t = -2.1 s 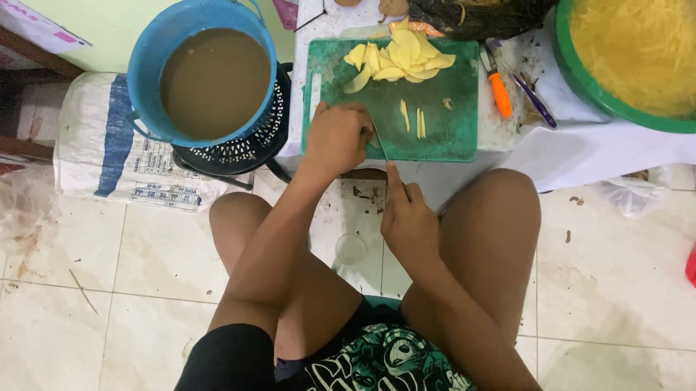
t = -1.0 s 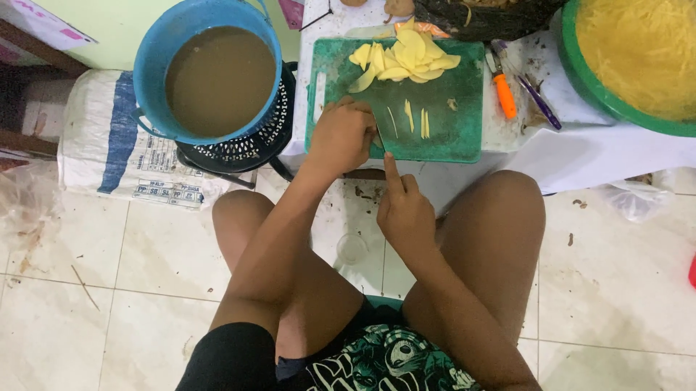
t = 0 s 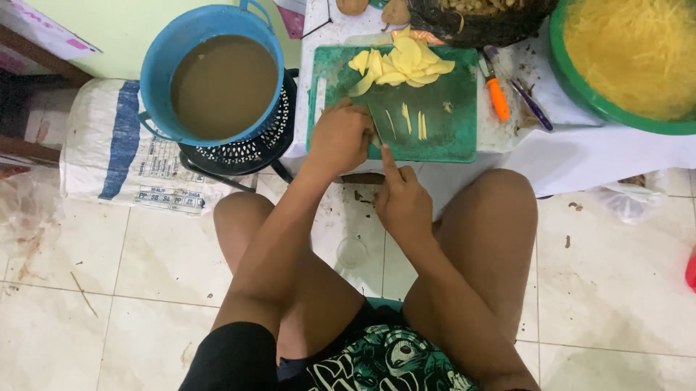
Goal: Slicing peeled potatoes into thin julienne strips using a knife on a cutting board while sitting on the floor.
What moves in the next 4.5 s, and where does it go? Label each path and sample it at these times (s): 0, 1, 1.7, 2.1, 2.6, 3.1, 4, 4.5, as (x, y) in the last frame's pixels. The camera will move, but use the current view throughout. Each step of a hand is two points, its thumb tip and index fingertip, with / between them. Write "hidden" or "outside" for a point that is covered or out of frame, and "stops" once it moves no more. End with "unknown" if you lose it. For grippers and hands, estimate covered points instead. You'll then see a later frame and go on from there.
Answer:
black-handled kitchen knife: (381, 140) (382, 151) (401, 141) (380, 150) (376, 139) (383, 148) (391, 146) (383, 154)
left hand: (365, 136)/(368, 138) (368, 137)/(371, 139) (367, 137)/(366, 137) (367, 141)/(366, 137) (366, 139)/(365, 137) (364, 139)/(362, 139) (363, 138)/(361, 136) (341, 111)/(343, 102)
right hand: (394, 179)/(386, 146) (395, 193)/(387, 157) (408, 182)/(406, 145) (391, 192)/(384, 155) (387, 179)/(383, 144) (395, 189)/(389, 153) (401, 184)/(396, 150) (397, 192)/(389, 156)

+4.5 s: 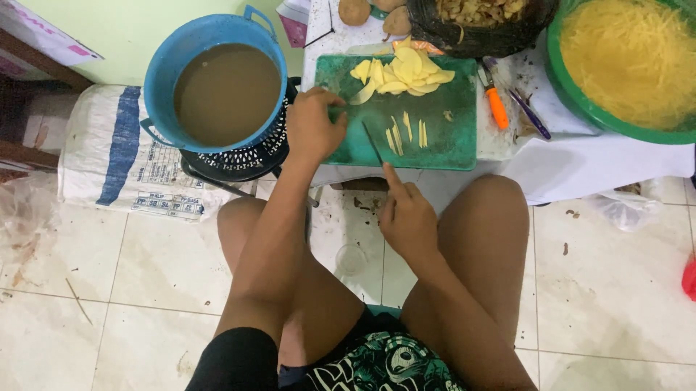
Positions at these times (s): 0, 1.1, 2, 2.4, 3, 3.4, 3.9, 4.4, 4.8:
black-handled kitchen knife: (381, 159) (401, 151) (385, 157) (392, 141) (389, 154) (384, 152) (383, 153) (379, 142) (388, 148)
long pale potato slice: (362, 95) (365, 105) (348, 129) (342, 134) (373, 137) (369, 140) hidden hidden hidden
left hand: (340, 117)/(342, 109) (361, 104)/(361, 97) (338, 130)/(338, 129) (336, 134)/(335, 124) (364, 143)/(364, 142) stops
right hand: (395, 196)/(387, 161) (412, 181)/(407, 148) (398, 182)/(389, 151) (402, 165)/(393, 133) (401, 181)/(394, 151) (399, 185)/(389, 154) (397, 192)/(388, 158) (392, 177)/(383, 143) (399, 184)/(392, 152)

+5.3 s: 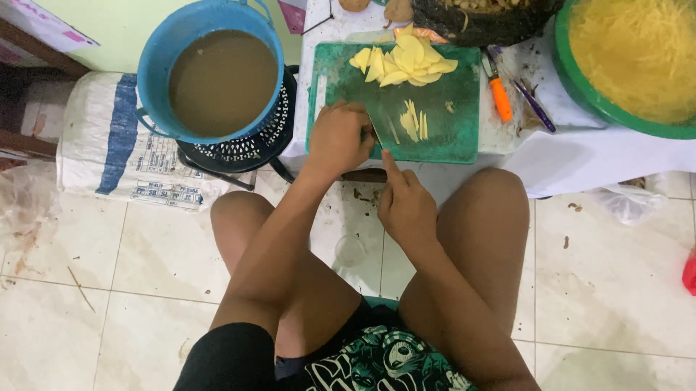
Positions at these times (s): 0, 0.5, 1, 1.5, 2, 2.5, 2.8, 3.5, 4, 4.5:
black-handled kitchen knife: (381, 146) (384, 139) (379, 151) (378, 148) (386, 138) (371, 154) (404, 142) (430, 135) (390, 146) (399, 143)
yellow potato slice: (359, 60) (359, 60) (359, 60) (359, 60) (359, 60) (359, 60) (359, 60) (358, 63) (352, 83) (368, 143)
left hand: (367, 137)/(367, 136) (366, 137)/(367, 137) (367, 139)/(364, 138) (368, 140)/(364, 138) (363, 139)/(362, 135) (335, 120)/(341, 106) (346, 120)/(347, 109) (378, 92)/(382, 81) (342, 91)/(346, 82) (372, 147)/(374, 142)
right hand: (393, 183)/(385, 149) (396, 175)/(389, 140) (393, 188)/(384, 154) (390, 186)/(381, 152) (396, 172)/(391, 140) (386, 185)/(375, 154) (415, 172)/(409, 139) (433, 171)/(439, 137) (404, 180)/(395, 151) (411, 167)/(403, 139)

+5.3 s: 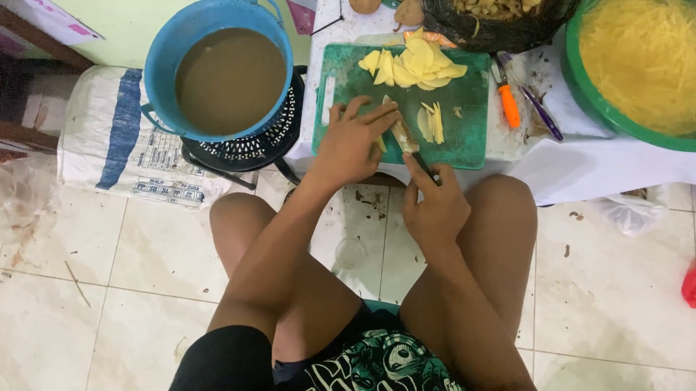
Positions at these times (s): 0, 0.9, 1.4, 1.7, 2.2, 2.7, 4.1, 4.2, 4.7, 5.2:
black-handled kitchen knife: (411, 147) (390, 150) (387, 152) (387, 151) (383, 142) (398, 156) (392, 144) (391, 150) (385, 155) (384, 152)
left hand: (370, 146)/(397, 116) (373, 146)/(379, 142) stops
right hand: (420, 177)/(402, 155) (398, 184)/(394, 152) (400, 189)/(391, 156) (399, 191)/(390, 156) (393, 179)/(387, 146) (406, 195)/(402, 162) (399, 183)/(396, 150) (398, 186)/(393, 154) (393, 195)/(388, 157) (393, 191)/(386, 157)

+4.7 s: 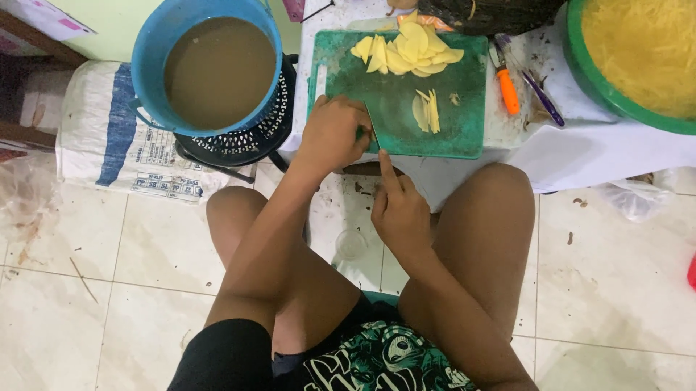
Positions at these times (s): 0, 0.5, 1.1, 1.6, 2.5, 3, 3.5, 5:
black-handled kitchen knife: (380, 146) (378, 143) (377, 135) (382, 143) (379, 140) (390, 132) (379, 141) (378, 144)
right hand: (389, 187)/(382, 148) (389, 182)/(381, 148) (387, 175)/(382, 138) (391, 180)/(385, 146) (390, 177)/(382, 142) (399, 171)/(395, 136) (391, 180)/(384, 146) (390, 180)/(383, 147)

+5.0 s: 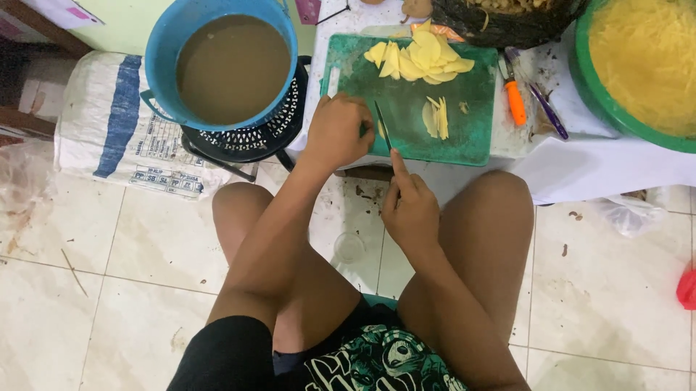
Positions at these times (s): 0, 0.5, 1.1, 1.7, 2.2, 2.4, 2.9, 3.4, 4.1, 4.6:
black-handled kitchen knife: (389, 146) (386, 144) (398, 138) (387, 146) (383, 142) (383, 142) (397, 140) (425, 138) (430, 143) (440, 142)
left hand: (369, 132)/(369, 129) (373, 132)/(376, 128) (373, 131)/(374, 129) (363, 127)/(362, 126) (367, 128)/(364, 126) (367, 126)/(364, 126) (364, 124)/(360, 120) (381, 118)/(384, 114) (416, 144)/(423, 130) (416, 141)/(441, 120)
right hand: (399, 181)/(394, 148) (394, 181)/(390, 147) (405, 172)/(402, 140) (397, 182)/(392, 148) (392, 178)/(388, 144) (392, 177)/(388, 144) (406, 175)/(401, 142) (433, 169)/(429, 139) (435, 172)/(427, 147) (443, 163)/(446, 138)

